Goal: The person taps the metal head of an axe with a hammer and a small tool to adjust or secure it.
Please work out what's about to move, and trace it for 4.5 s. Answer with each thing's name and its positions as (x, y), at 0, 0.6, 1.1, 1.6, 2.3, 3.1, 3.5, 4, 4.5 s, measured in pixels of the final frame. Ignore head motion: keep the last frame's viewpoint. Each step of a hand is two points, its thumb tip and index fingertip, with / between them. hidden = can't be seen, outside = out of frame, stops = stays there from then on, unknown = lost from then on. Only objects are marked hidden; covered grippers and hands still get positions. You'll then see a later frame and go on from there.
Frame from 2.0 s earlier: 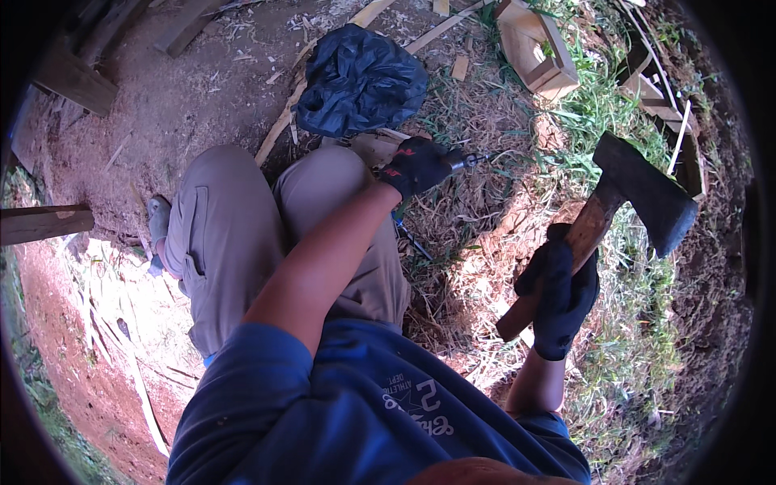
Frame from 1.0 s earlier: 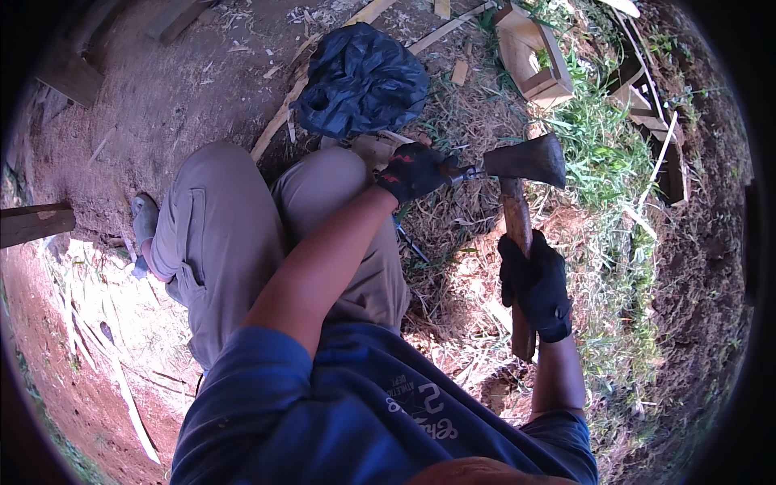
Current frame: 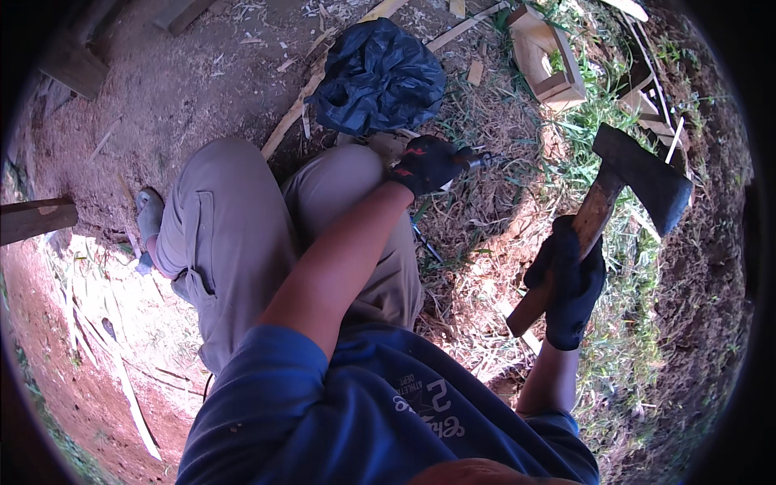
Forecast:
axe with wooden handle: (603, 196) (552, 188) (605, 179) (617, 190) (613, 194) (605, 197) (534, 212) (570, 212) (536, 211)
small hammer: (470, 161) (469, 166) (467, 158) (471, 159) (464, 159) (464, 163) (465, 180) (478, 172) (491, 172)
left hand: (470, 159)/(451, 163) (462, 154)/(450, 156) (463, 158)/(450, 161) (461, 158)/(453, 158) (460, 159)/(445, 159) (465, 158)/(446, 166) (474, 168)/(463, 172) (477, 167)/(470, 169) (484, 164)/(477, 163)
right hand: (568, 227)/(556, 226) (540, 225)/(544, 238) (581, 215)/(571, 219) (581, 213)/(570, 222) (581, 222)/(570, 227) (578, 229)/(567, 233) (518, 254)/(518, 260) (539, 255)/(538, 258) (520, 248)/(527, 248)

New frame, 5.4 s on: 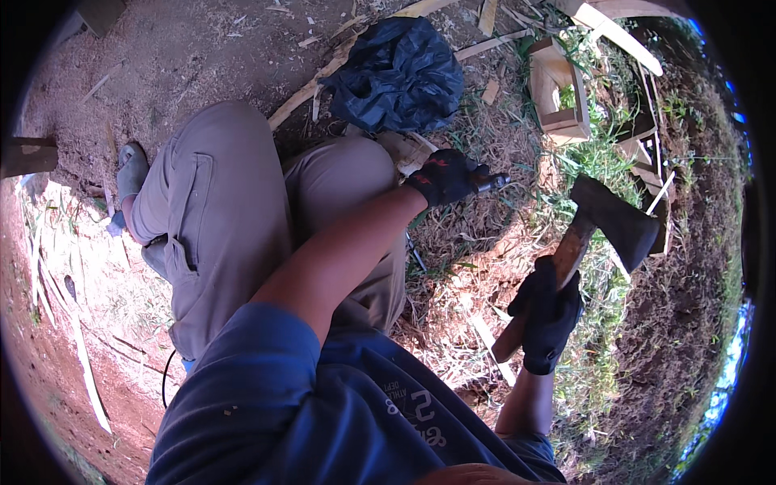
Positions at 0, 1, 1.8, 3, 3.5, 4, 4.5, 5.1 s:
axe with wooden handle: (578, 238) (507, 244) (508, 251) (508, 248) (504, 242) (521, 240) stops
small hammer: (486, 181) (437, 127) (447, 145) (444, 163) outside outside outside outside
black plastic bag: (395, 75) (395, 75) (395, 75) (395, 75) (395, 75) (424, 79) (417, 106) (436, 108)
left hand: (484, 178)/(478, 173) (464, 142)/(437, 152) (466, 160)/(447, 167) (464, 164)/(459, 160) outside/(212, 16) outside outside outside
right hand: (544, 266)/(540, 265) (490, 259)/(484, 255) (490, 257)/(487, 257) (488, 253)/(483, 256) (486, 253)/(497, 263) (355, 88)/(357, 78) (433, 92)/(447, 78) (439, 109)/(452, 103)

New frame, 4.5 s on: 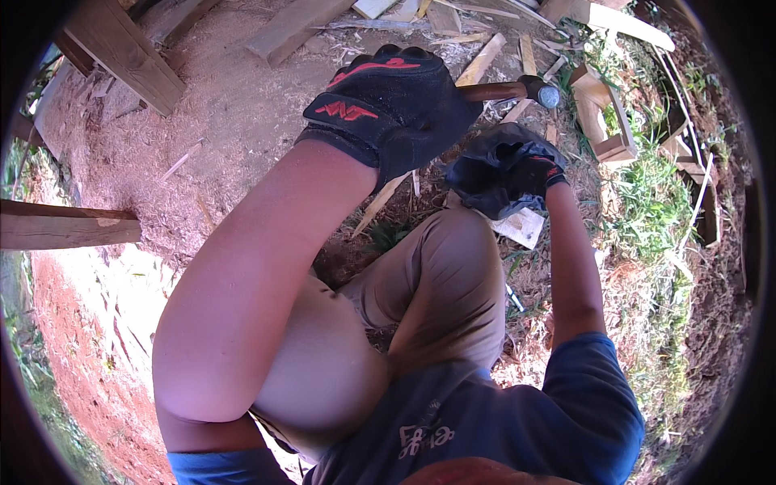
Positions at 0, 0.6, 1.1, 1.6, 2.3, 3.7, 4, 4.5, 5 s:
small hammer: (497, 92) (516, 86) (523, 95) (520, 92) (484, 112) (534, 207) (536, 217) (540, 229) (538, 230)
black plastic bag: (497, 170) (511, 167) (500, 173) (494, 177) (527, 142) stops
left hand: (458, 110)/(424, 108) (483, 120)/(446, 108) (494, 115)/(455, 102) (503, 108)/(467, 96) (490, 138)/(447, 133) (559, 223)/(551, 220) (542, 219)/(548, 217) (548, 233)/(543, 228) (550, 231)/(547, 228)
right hand: (509, 156)/(516, 139) (514, 167)/(523, 158) (517, 167)/(523, 159) (519, 169)/(521, 159) (498, 230)/(497, 230) (584, 283)/(578, 284) (590, 239)/(586, 237) (583, 225)/(577, 220) (577, 235)/(575, 216)

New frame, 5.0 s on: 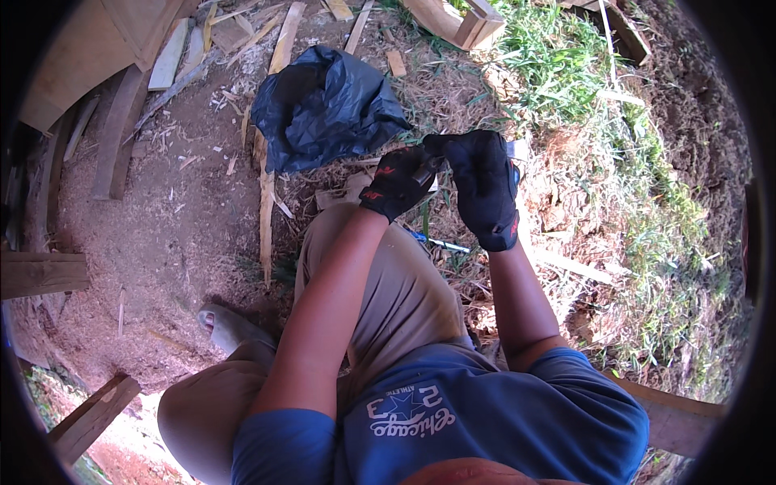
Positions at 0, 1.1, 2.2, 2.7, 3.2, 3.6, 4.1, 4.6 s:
axe with wooden handle: (520, 182) (520, 182) (520, 182) (516, 174) (544, 185) (589, 170) (501, 146) (522, 127)
small hammer: (426, 171) (417, 164) (435, 130) (442, 137) (407, 124) (417, 124) (422, 120) (427, 115)
left hand: (437, 165)/(435, 161) (432, 176)/(422, 149) (446, 152)/(453, 124) (437, 142)/(447, 131) (410, 132)/(413, 118) (420, 125)/(421, 113) (435, 120)/(430, 116) (435, 113)/(427, 110)
right hand: (453, 162)/(437, 143) (453, 159)/(436, 144) (447, 148)/(443, 131) (505, 182)/(518, 187) (512, 182)/(508, 176) (530, 178)/(543, 163) (494, 171)/(507, 121) (503, 156)/(517, 103)

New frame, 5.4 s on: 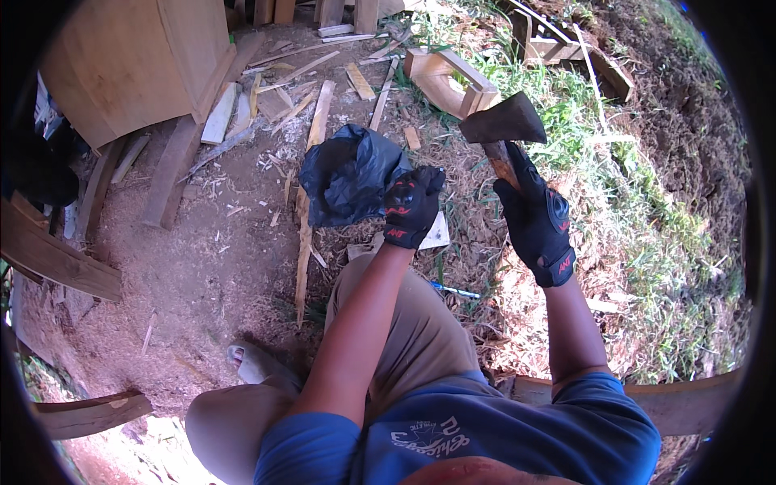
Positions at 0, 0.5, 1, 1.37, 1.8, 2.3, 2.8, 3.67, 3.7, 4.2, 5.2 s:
axe with wooden handle: (498, 155) (468, 172) (479, 146) (488, 151) (507, 167) (522, 210) (512, 214) (486, 160) (484, 163) (459, 175) (452, 177)
small hammer: (434, 179) (433, 178) (432, 177) (425, 178) (416, 182) (428, 198) (428, 195) (438, 182) (436, 181) hidden hidden
left hand: (439, 180)/(437, 177) (435, 177)/(429, 176) (433, 176)/(430, 174) (432, 175)/(426, 176) (428, 181)/(417, 174) (441, 207)/(443, 173) (433, 194)/(445, 176) (435, 192)/(438, 185) (435, 191)/(440, 184) (420, 189)/(425, 181) (425, 186)/(432, 176)
right hand: (499, 188)/(505, 146) (485, 202)/(479, 164) (489, 182)/(490, 139) (493, 185)/(497, 145) (506, 203)/(514, 168) (521, 241)/(529, 208) (512, 246)/(519, 210) (488, 203)/(489, 156) (490, 201)/(496, 152) (478, 213)/(473, 175) (468, 213)/(462, 174)

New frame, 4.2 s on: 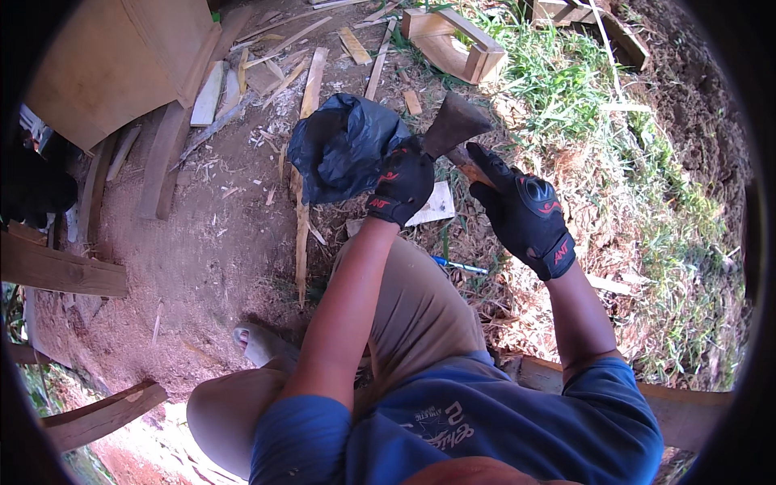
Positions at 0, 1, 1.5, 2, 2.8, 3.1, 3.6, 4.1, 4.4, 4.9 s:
axe with wooden handle: (460, 152) (453, 153) (493, 120) (452, 154) (454, 144) (452, 151) (491, 130) (530, 154) (532, 192) (513, 214)
small hammer: hidden hidden (437, 143) hidden hidden hidden (434, 146) (445, 152) (414, 157) (436, 181)
left hand: (420, 161)/(426, 152) (425, 158)/(433, 147) (431, 157)/(443, 146) (424, 158)/(434, 148) (433, 155)/(437, 143) (430, 160)/(438, 149) (436, 156)/(441, 148) (441, 159)/(455, 147) (434, 147)/(431, 132) (458, 183)/(448, 169)
right hand: (482, 191)/(476, 149) (471, 191)/(464, 148) (503, 164)/(505, 110) (470, 192)/(463, 150) (480, 178)/(471, 130) (479, 187)/(471, 142) (494, 169)/(498, 116) (528, 194)/(541, 147) (528, 221)/(540, 188) (511, 248)/(523, 207)

